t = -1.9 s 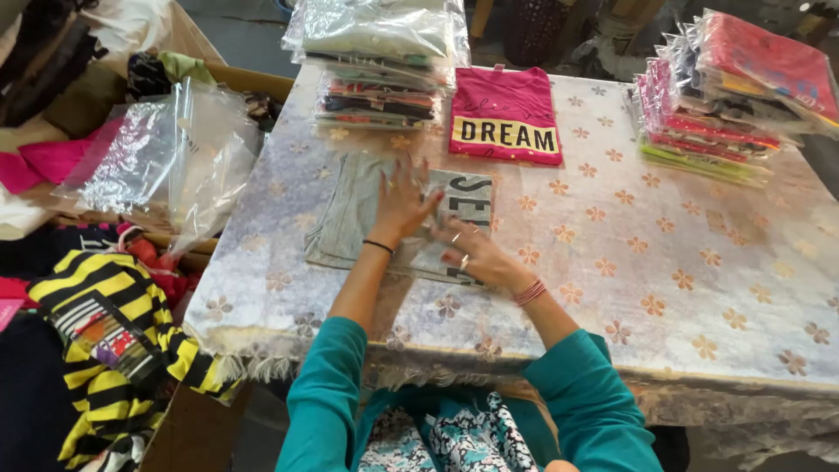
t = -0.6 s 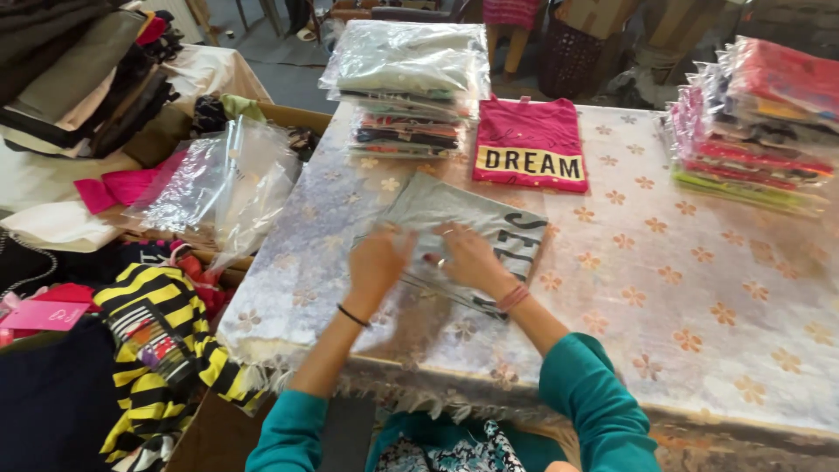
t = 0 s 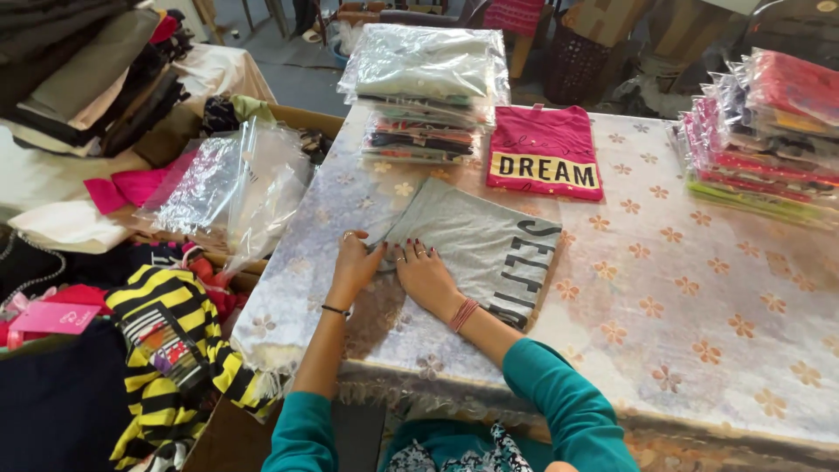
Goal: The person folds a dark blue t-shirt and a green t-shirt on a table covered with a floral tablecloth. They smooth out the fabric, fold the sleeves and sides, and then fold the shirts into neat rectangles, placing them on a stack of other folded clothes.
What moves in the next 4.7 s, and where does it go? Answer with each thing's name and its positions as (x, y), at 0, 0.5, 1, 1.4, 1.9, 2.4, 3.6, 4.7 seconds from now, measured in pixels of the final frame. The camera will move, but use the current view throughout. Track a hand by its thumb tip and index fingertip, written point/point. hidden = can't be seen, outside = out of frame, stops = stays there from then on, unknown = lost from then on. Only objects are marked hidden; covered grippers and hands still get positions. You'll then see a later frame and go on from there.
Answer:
grey printed t-shirt: (469, 249) (483, 243) (642, 271) (609, 144) (560, 104) (552, 117) (543, 104) (539, 117)
left hand: (379, 245)/(364, 234) (426, 237)/(408, 210) (522, 309)/(540, 286) (522, 122)/(527, 97) (510, 119)/(487, 96) (495, 142)/(473, 149) (534, 169)/(521, 151) (77, 313)/(65, 315)
right hand: (402, 269)/(400, 242) (508, 221)/(500, 221) (724, 326)/(714, 323) (688, 112)/(672, 111) (593, 124)/(597, 109) (584, 150)/(584, 133) (546, 164)/(549, 153) (550, 200)/(556, 185)

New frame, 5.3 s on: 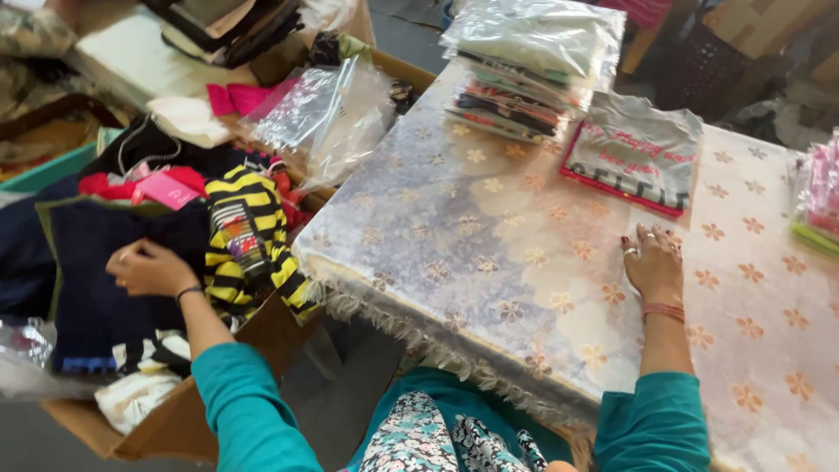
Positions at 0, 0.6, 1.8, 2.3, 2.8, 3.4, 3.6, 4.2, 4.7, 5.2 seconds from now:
dark blue t-shirt: (125, 282) (429, 129) (535, 249) (630, 218) (636, 178) (559, 288) (559, 288) (570, 261) (574, 271) (582, 243)
left hand: (139, 240)/(138, 244) (595, 261)/(604, 260) (428, 117)/(440, 115) (525, 96)/(536, 58) (459, 158)/(470, 152) (402, 279)/(411, 255) (458, 188)/(445, 164) (485, 123)/(478, 118) (504, 157)/(495, 134) (472, 106)/(469, 102)
right hand: (627, 239)/(642, 224) (686, 234)/(673, 228) (636, 379)/(643, 351) outside outside (765, 445)/(754, 419) (723, 285)/(729, 277) (740, 229)/(747, 223) (768, 227)/(801, 226) (783, 233)/(795, 227)

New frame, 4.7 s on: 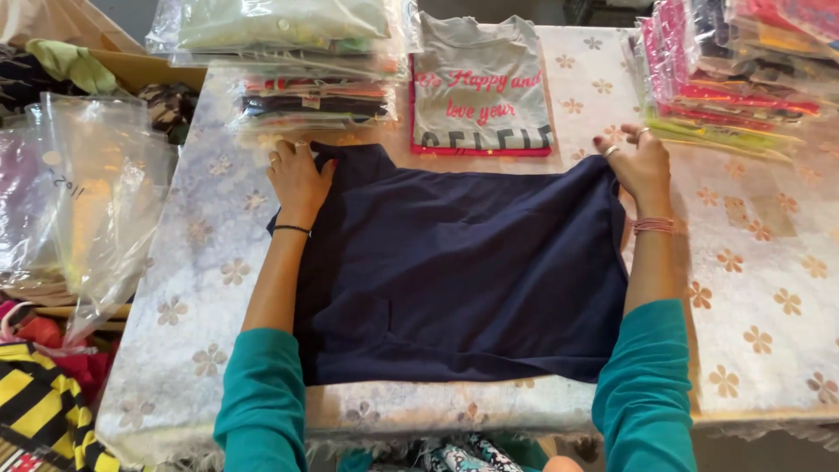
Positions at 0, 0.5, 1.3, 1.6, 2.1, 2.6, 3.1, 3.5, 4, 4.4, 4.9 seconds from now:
dark blue t-shirt: (452, 269) (443, 251) (447, 262) (448, 247) (454, 254) (458, 268) (447, 261) (448, 266) (457, 254) (453, 253) (457, 244)
left hand: (331, 163)/(307, 141) (255, 127)/(247, 124) (439, 209)/(418, 172) (358, 197)/(337, 165) (361, 316)/(358, 259) (307, 385)/(320, 353) (286, 286)/(283, 275) (267, 336)/(262, 300) (329, 337)/(316, 314) (618, 195)/(598, 152) (605, 115)/(608, 116)
right hand: (606, 138)/(632, 125) (620, 142)/(628, 133) (464, 205)/(472, 166) (588, 181)/(613, 156) (602, 396)/(592, 338) (669, 372)/(656, 349) (659, 313)/(658, 308) (663, 310)/(650, 298) (657, 329)/(660, 316) (667, 323)/(677, 321) (691, 359)/(686, 348)

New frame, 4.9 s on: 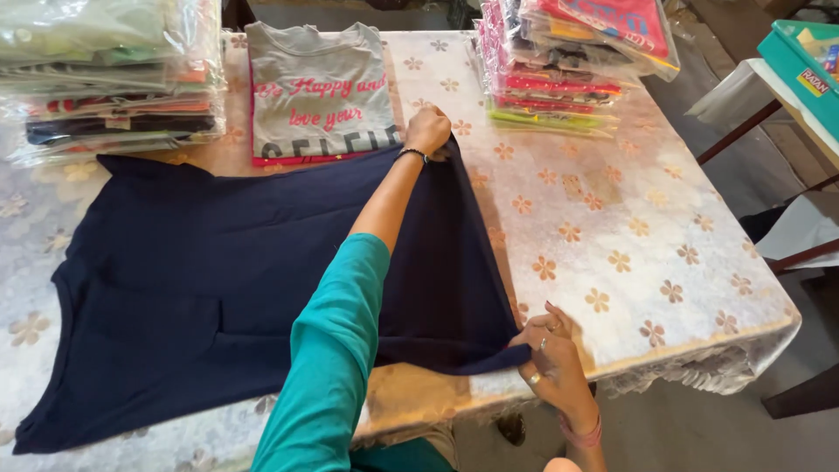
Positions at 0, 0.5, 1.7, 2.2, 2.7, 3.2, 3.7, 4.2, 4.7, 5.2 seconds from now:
dark blue t-shirt: (275, 275) (296, 266) (293, 281) (281, 292) (296, 279) (314, 278) (312, 255) (326, 267) (352, 278) (347, 285)
left hand: (440, 120)/(445, 120) (488, 175)/(482, 154) (481, 215)/(468, 202) (435, 123)/(439, 107) (478, 120)/(473, 114) (505, 199)/(507, 184) (522, 317)/(553, 294) (481, 278)/(478, 277) (220, 312)/(213, 292) (135, 386)/(112, 391)
right hand: (518, 362)/(513, 351) (521, 324)/(526, 318) (531, 299)/(543, 296) (521, 352)/(535, 343) (560, 370)/(579, 350) (567, 384)/(584, 352) (571, 375)/(560, 337) (548, 322)/(547, 315) (537, 312)/(556, 305) (538, 308)/(557, 305)

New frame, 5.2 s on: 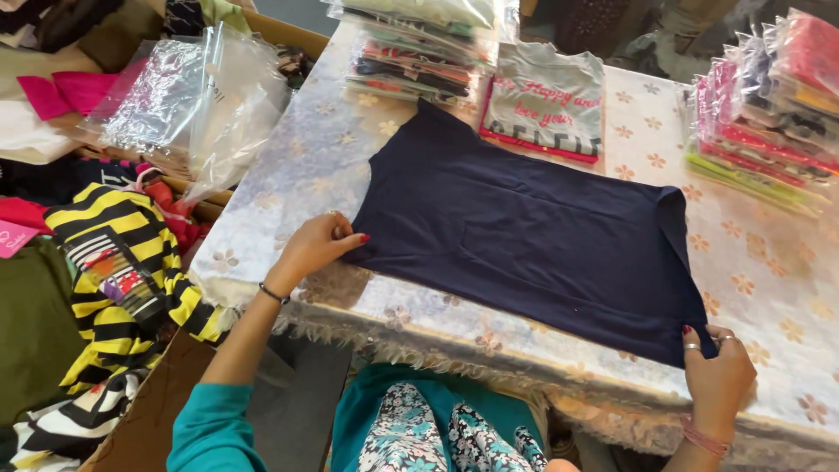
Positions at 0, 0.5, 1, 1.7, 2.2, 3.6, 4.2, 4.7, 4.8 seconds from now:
dark blue t-shirt: (524, 236) (522, 233) (516, 221) (519, 233) (509, 222) (513, 218) (517, 186) (519, 180) (526, 189)
left hand: (362, 241)/(342, 240) (351, 255)/(348, 237) (466, 179)/(457, 142) (444, 117)/(434, 98) (433, 100)/(421, 87) (403, 128)/(398, 124) (393, 98)/(384, 97) (499, 148)/(492, 108) (493, 148)/(481, 117)
right hand: (688, 327)/(708, 333) (696, 332)/(723, 329) (652, 264)/(646, 256) (675, 194)/(704, 199) (663, 184)/(667, 160) (666, 206)/(673, 202) (688, 170)/(697, 167) (559, 163)/(577, 135) (572, 166)/(590, 142)

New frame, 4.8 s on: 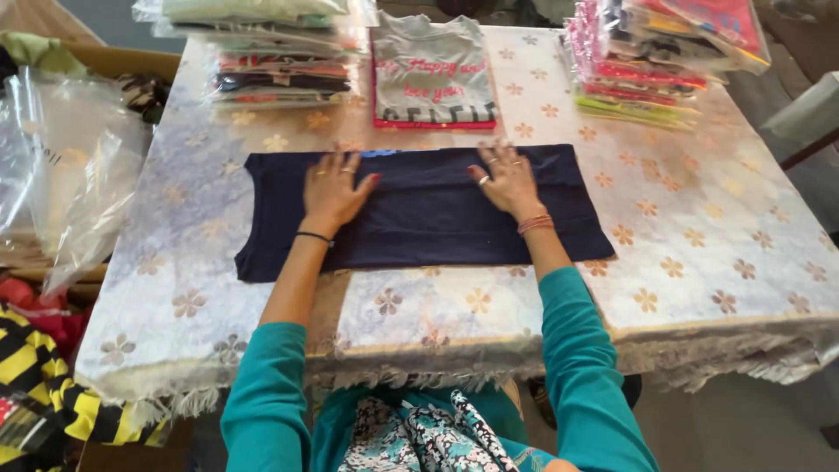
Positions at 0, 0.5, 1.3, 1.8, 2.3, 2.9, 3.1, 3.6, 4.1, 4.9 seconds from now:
dark blue t-shirt: (426, 210) (425, 207) (404, 210) (381, 232) (375, 219) (339, 214) (339, 218) (340, 208) (326, 217) (326, 211)
left hand: (376, 179)/(355, 147) (322, 167)/(294, 144) (407, 222)/(374, 177) (560, 174)/(529, 164) (548, 138)/(536, 141) (268, 163)/(258, 155) (276, 170)/(262, 147) (257, 167)/(230, 154) (269, 297)/(270, 267) (249, 162)/(237, 158)
right hand: (464, 175)/(476, 144) (565, 169)/(584, 169) (553, 170)/(556, 176) (564, 193)/(561, 201) (545, 236)/(546, 210) (267, 257)/(262, 231) (258, 264)/(245, 239) (290, 245)/(287, 230) (373, 204)/(374, 172) (327, 273)/(317, 223)

